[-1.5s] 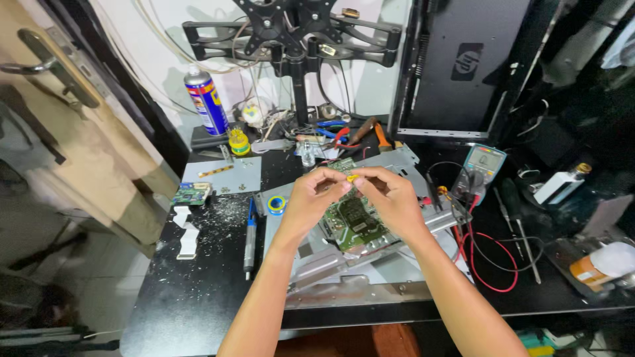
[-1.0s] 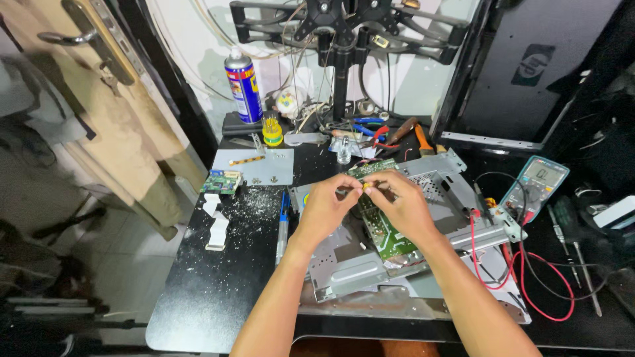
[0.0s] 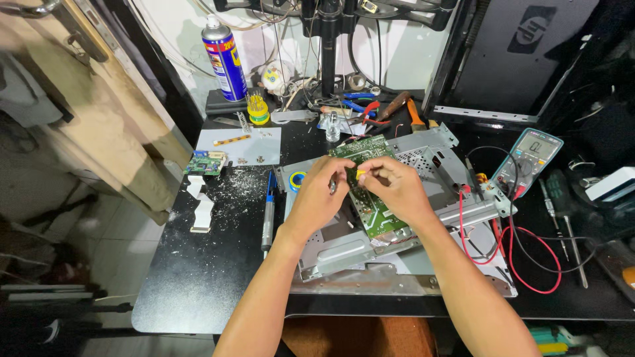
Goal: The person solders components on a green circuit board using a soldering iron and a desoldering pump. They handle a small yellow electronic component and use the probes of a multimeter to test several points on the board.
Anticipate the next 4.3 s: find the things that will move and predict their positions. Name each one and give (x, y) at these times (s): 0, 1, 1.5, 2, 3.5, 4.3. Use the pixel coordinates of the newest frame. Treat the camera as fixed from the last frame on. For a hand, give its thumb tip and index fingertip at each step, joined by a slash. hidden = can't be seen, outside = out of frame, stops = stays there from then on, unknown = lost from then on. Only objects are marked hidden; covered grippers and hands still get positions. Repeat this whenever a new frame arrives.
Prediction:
small yellow electronic component: (360, 175) (349, 171) (359, 158) (348, 172) (347, 169) (343, 174)
left hand: (344, 180)/(349, 165) (328, 174)/(330, 173) (291, 154)/(294, 154) (342, 183)/(342, 169) (329, 174)/(328, 160) (342, 183)/(341, 173)
right hand: (364, 179)/(362, 169) (351, 176)/(353, 167) (364, 161)/(362, 151) (354, 171)/(350, 168) (353, 169)/(349, 163) (350, 177)/(348, 170)

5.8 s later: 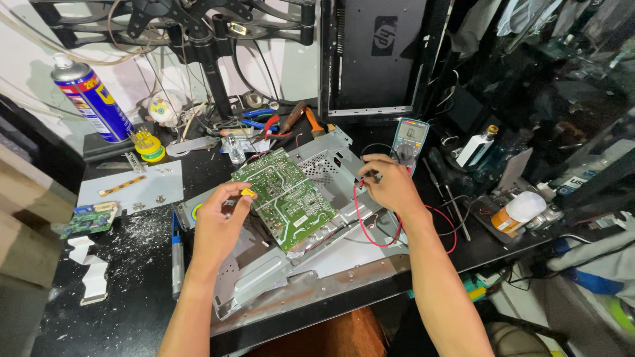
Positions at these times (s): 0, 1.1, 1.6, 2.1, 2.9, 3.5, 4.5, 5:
red multimeter probe: (360, 183) (360, 183) (360, 183) (360, 183) (360, 183) (360, 183) (360, 170) (303, 158)
right hand: (366, 181)/(361, 172) (419, 143)/(419, 141) (420, 144)/(418, 142) (418, 147)/(415, 145) (419, 145)/(420, 143) (387, 151)/(379, 146) (358, 176)/(359, 175) (292, 169)/(291, 160)

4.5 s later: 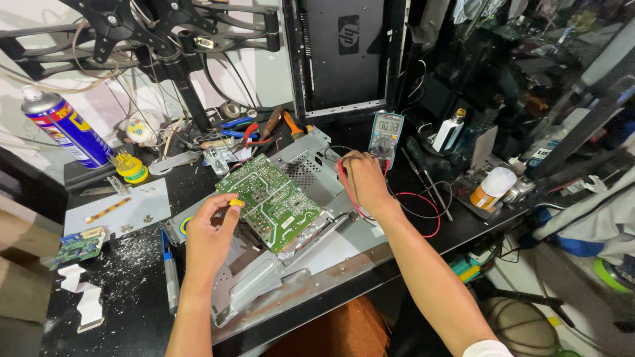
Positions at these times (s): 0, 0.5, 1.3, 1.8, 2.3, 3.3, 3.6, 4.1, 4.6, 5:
small yellow electronic component: (236, 203) (230, 203) (216, 202) (193, 199) (185, 199) (210, 199) stops
red multimeter probe: (341, 167) (283, 161) (249, 187) (230, 185) (222, 181) (245, 187) (248, 185) (253, 186) (257, 181) (253, 186)
black multimeter probe: hidden hidden (240, 204) (258, 204) (279, 204) (263, 196) (266, 194) (268, 195) (274, 190) (270, 194)
left hand: (238, 208)/(237, 196) (236, 205)/(233, 197) (224, 206)/(224, 198) (202, 200)/(205, 192) (192, 199)/(194, 193) (216, 203)/(220, 195) stops
right hand: (340, 173)/(341, 171) (273, 173)/(272, 164) (243, 200)/(235, 176) (261, 165)/(253, 159) (249, 198)/(255, 198) (244, 194)/(235, 180) (246, 193)/(237, 182) (250, 193)/(242, 189) (252, 186)/(246, 182) (246, 195)/(237, 190)

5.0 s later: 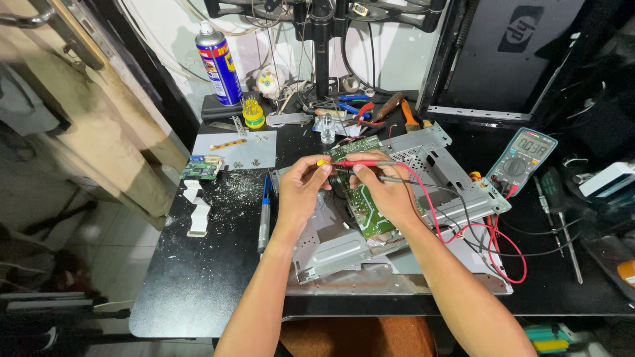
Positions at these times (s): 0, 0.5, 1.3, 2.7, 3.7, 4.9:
black multimeter probe: (373, 176) (370, 172) (372, 168) (368, 172) (368, 171) (361, 172)
right hand: (358, 168)/(350, 161) (369, 161)/(363, 157) (374, 158)/(366, 149) (371, 160)/(360, 153) (370, 161)/(360, 150) (363, 164)/(354, 154)

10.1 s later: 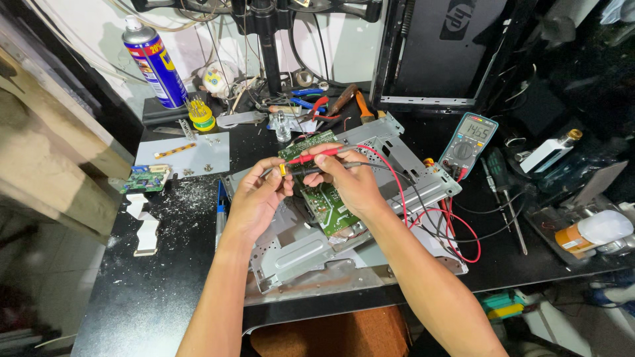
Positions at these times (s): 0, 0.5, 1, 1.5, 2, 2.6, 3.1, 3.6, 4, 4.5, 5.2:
small yellow electronic component: (283, 170) (277, 165) (279, 158) (293, 165) (290, 166) (294, 168) (291, 166) (293, 170) (294, 173) (298, 175) (365, 154)
red multimeter probe: (316, 155) (320, 150) (390, 118) (380, 123) (379, 124) (378, 125) (437, 121) (443, 151) (447, 148) (431, 171) (431, 171)
black multimeter probe: (321, 169) (322, 164) (391, 128) (382, 133) (380, 134) (380, 136) (437, 131) (440, 171) (436, 174) (430, 183) (430, 183)
left hand: (277, 172)/(283, 164) (275, 170)/(280, 160) (275, 166)/(275, 153) (290, 174)/(286, 166) (290, 174)/(288, 159) (291, 178)/(290, 163) (292, 175)/(291, 164) (295, 179)/(296, 163) (298, 177)/(297, 170) (295, 179)/(294, 171) (292, 180)/(287, 174)
right hand: (320, 158)/(310, 154) (326, 154)/(316, 147) (405, 118)/(397, 112) (396, 121)/(388, 117) (393, 122)/(386, 118) (390, 124)/(384, 119) (452, 113)/(447, 111) (425, 155)/(446, 149) (433, 142)/(460, 134) (310, 194)/(306, 172) (364, 158)/(370, 157)

